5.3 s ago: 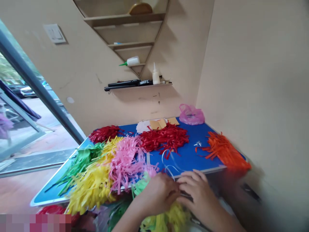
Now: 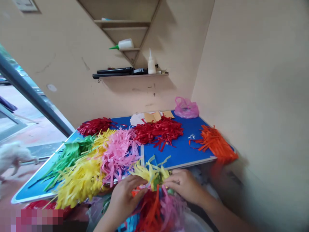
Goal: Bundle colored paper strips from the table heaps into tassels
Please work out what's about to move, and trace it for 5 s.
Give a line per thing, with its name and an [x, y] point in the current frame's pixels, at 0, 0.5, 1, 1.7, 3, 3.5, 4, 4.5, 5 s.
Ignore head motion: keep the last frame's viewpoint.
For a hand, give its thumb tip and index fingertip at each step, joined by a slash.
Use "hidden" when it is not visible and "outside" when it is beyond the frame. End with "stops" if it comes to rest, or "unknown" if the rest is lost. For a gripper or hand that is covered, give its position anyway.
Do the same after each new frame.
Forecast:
multicolored paper tassel bundle: [152, 193] [155, 193] [155, 195] [152, 187] [150, 162] [166, 149] [159, 185] [153, 184] [149, 186]
left hand: [147, 187]/[147, 183] [149, 188]/[149, 180] [151, 183]/[153, 183] [135, 169]/[134, 172] [160, 181]/[159, 168] [151, 186]/[158, 174] [148, 184]/[143, 170] [149, 191]/[154, 186] [135, 211]/[137, 197]
right hand: [166, 183]/[164, 185] [167, 185]/[164, 183] [159, 180]/[156, 183] [163, 162]/[162, 164] [168, 153]/[169, 159] [167, 162]/[168, 166] [164, 169]/[163, 176] [159, 170]/[158, 177] [156, 179]/[156, 187]

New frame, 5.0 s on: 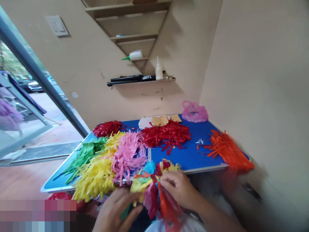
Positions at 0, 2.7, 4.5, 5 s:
multicolored paper tassel bundle: [155, 187] [153, 185] hidden [176, 186]
white string: hidden [218, 180] [154, 189] [153, 165]
left hand: [142, 209]/[144, 196] [154, 172]/[146, 158] unknown
right hand: [162, 181]/[162, 189] [150, 176]/[150, 168] [196, 182]/[194, 185] [151, 143]/[148, 144]

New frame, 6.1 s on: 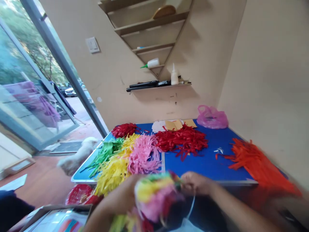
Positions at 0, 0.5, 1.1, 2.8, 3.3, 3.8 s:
multicolored paper tassel bundle: [154, 197] [178, 213] [165, 178] hidden hidden [154, 161]
white string: [192, 203] [177, 189] hidden hidden hidden hidden
left hand: [145, 192]/[146, 182] [162, 206]/[165, 196] [168, 173]/[169, 171] unknown
right hand: [176, 181]/[180, 189] [177, 185]/[179, 190] [176, 178]/[168, 162] unknown

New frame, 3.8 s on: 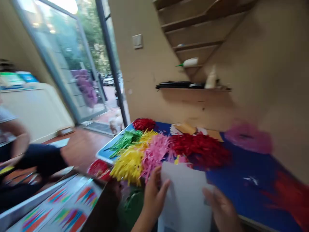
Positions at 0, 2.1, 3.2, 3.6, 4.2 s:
printed white packaging card: [184, 198] [204, 210] [229, 219] [239, 226] [225, 227]
left hand: [170, 178]/[166, 168] [200, 200]/[201, 204] outside [205, 179]/[203, 188] [213, 188]/[199, 195]
right hand: [204, 189]/[199, 188] [212, 204]/[219, 194] unknown

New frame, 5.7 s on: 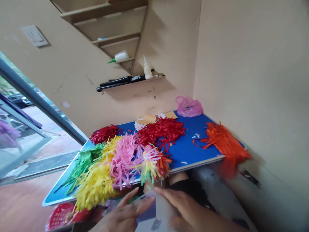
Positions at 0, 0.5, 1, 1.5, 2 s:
printed white packaging card: [155, 214] [153, 214] [152, 225] [147, 229] [166, 191]
left hand: [136, 221]/[150, 204] outside/[152, 205] unknown
right hand: [169, 231]/[153, 190] [157, 216]/[153, 193] [155, 226]/[157, 215] outside/[159, 219] [181, 168]/[185, 174]

